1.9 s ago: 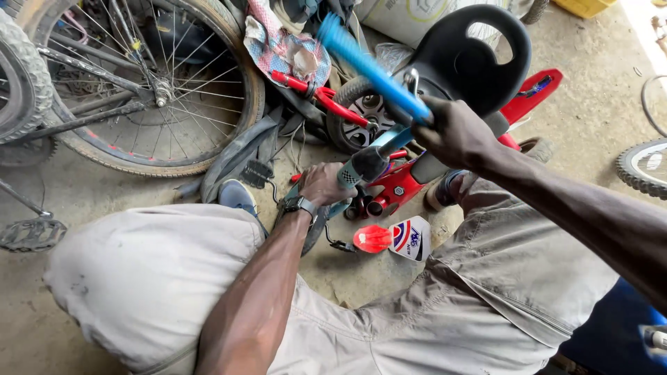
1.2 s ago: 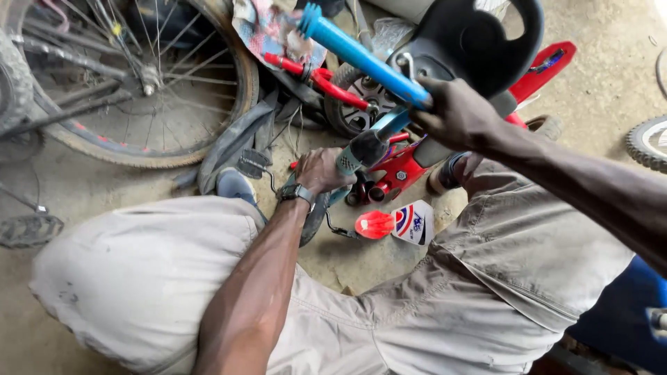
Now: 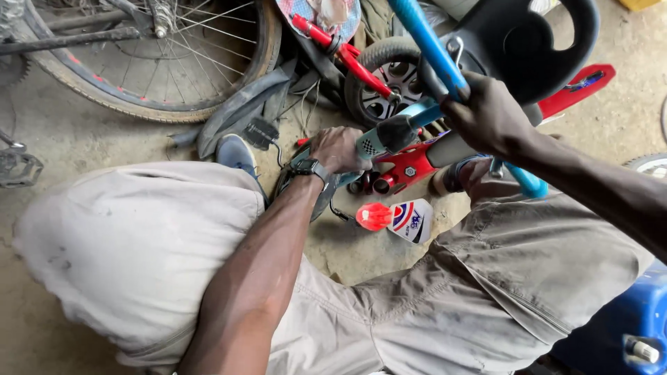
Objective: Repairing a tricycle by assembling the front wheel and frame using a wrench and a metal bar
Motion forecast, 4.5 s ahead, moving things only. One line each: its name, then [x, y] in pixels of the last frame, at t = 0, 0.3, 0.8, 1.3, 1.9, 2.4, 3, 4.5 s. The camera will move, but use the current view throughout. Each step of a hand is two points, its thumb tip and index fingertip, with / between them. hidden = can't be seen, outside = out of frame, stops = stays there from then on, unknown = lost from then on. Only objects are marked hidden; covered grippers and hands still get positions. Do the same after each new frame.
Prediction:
blue tricycle with black seat: [411, 121] [415, 118] [407, 108] [408, 111] [412, 100] [416, 108] [410, 98] [416, 109]
metal socket wrench: [456, 54] [467, 63] [451, 36] hidden hidden [439, 139] [411, 139] [399, 139]
left hand: [365, 160]/[355, 152] [370, 158]/[361, 145] [368, 155]/[360, 138] [365, 154]/[356, 139] [397, 142]/[395, 91] [391, 127]/[401, 79] [381, 106]/[389, 69] [371, 120]/[383, 86]
right hand: [443, 108]/[449, 99] [456, 111]/[458, 107] [444, 84]/[463, 106] [440, 82]/[447, 100] [517, 2]/[522, 4] [447, 174]/[426, 160] [413, 148]/[404, 139] [398, 140]/[389, 136]

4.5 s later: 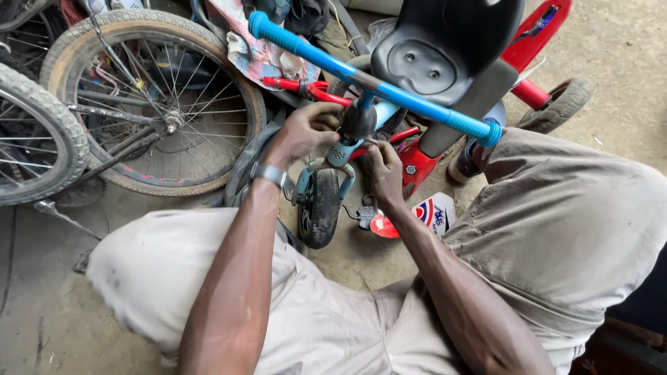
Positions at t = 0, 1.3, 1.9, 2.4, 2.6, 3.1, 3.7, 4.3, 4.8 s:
metal socket wrench: [372, 145] [499, 115] [440, 151] [439, 167] [443, 165] [403, 199] [361, 191] [352, 167] [343, 185]
left hand: [337, 138]/[339, 108] [315, 160]/[326, 160] [319, 157]/[327, 161] [325, 153]/[325, 159] [325, 152]/[323, 160] [352, 149]/[349, 117] [366, 118]/[362, 85] [378, 102]/[367, 113] [380, 104]/[367, 116]
right hand: [370, 146]/[363, 146] [483, 106]/[479, 117] [483, 98]/[483, 110] [482, 124]/[482, 135] [483, 118]/[480, 132] [410, 162]/[403, 165] [370, 154]/[360, 153] [360, 150]/[350, 152] [361, 150]/[343, 155]

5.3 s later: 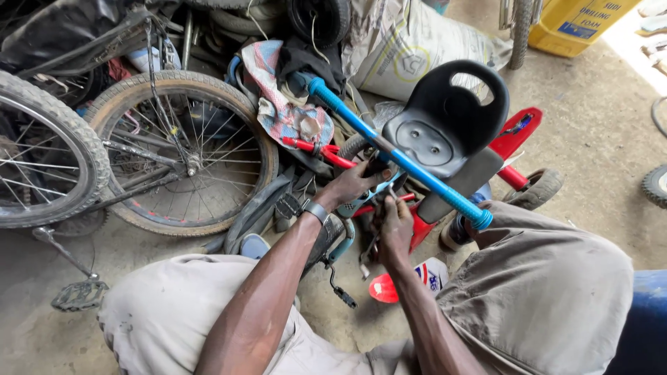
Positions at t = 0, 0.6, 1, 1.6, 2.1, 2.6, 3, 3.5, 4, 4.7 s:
metal socket wrench: [377, 233] [399, 198] [397, 197] [401, 201] [376, 220] [386, 212] [380, 220] [373, 205] [349, 234] [366, 201]
left hand: [394, 173]/[382, 181] [387, 170]/[376, 178] [388, 172]/[375, 179] [388, 171]/[374, 181] [388, 167]/[377, 175] [385, 167]/[379, 174] [387, 168]/[378, 174] [390, 173]/[378, 175] [382, 175]/[364, 175] [382, 173]/[366, 173]
right hand: [389, 197]/[380, 202] [406, 197]/[395, 198] [382, 221]/[392, 200] [388, 217]/[392, 201] [369, 236]/[366, 212] [388, 215]/[379, 209] [381, 216]/[378, 210] [374, 198]/[377, 191] [373, 196]/[372, 197] [368, 196]/[372, 192]

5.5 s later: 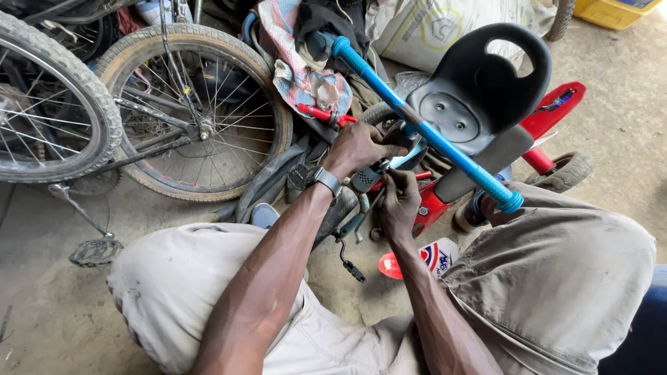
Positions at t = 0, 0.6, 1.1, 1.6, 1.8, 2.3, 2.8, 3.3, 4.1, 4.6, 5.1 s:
blue tricycle with black seat: [406, 148] [403, 151] [402, 155] [390, 158] [405, 166] [415, 171] stops
metal socket wrench: [382, 187] [379, 209] [354, 190] [398, 169] hidden hidden hidden [404, 182] [363, 199] [412, 160] [421, 168]
left hand: [401, 154]/[384, 152] [403, 159]/[383, 158] [391, 159]/[377, 157] [375, 160]/[364, 156] [388, 167]/[372, 166] [401, 173]/[376, 179] [399, 173]/[374, 180] [396, 173]/[373, 180] [398, 170]/[373, 178] [397, 170]/[376, 173] [401, 174]/[377, 180]
right hand: [384, 175]/[389, 171] [393, 178]/[391, 178] [375, 194]/[385, 169] [379, 175]/[381, 166] [387, 186]/[389, 177] [379, 197]/[378, 186] [377, 200]/[381, 195] [382, 198]/[384, 193] [373, 199]/[375, 190] [392, 175]/[385, 187] [396, 187]/[393, 184]

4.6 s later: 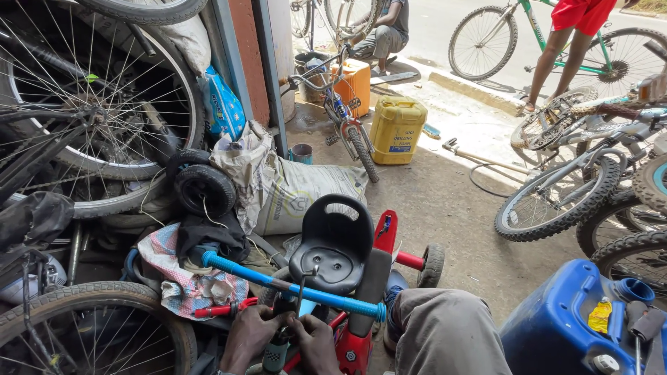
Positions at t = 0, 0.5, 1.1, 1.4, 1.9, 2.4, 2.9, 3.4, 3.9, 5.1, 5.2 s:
metal socket wrench: [300, 297] [310, 300] [291, 321] [304, 297] [292, 346] [290, 327] [311, 307] [309, 310] [284, 344] [313, 296] [313, 294]
right hand: [290, 320]/[289, 334] [297, 328]/[294, 327] [288, 339]/[284, 322] [294, 323]/[289, 324] [288, 348]/[286, 339] [288, 337]/[284, 324] [292, 335]/[288, 329] [296, 333]/[294, 332] [288, 349]/[285, 337] [298, 318]/[297, 327] [298, 316]/[296, 325]

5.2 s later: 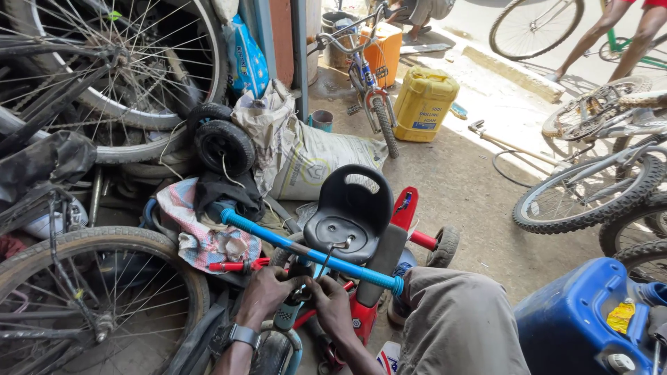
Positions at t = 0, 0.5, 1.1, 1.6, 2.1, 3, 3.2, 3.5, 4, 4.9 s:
metal socket wrench: [325, 262] [328, 273] [303, 291] [326, 271] [327, 275] [289, 335] [288, 336] [285, 336] [272, 338] [318, 262]
right hand: [309, 281]/[305, 289] [308, 289]/[304, 283] [294, 301]/[292, 298] [305, 292]/[301, 285] [308, 293]/[304, 286] [286, 321]/[286, 310] [279, 334]/[282, 317] [278, 333]/[281, 310] [279, 327]/[282, 302] [305, 278]/[302, 301]

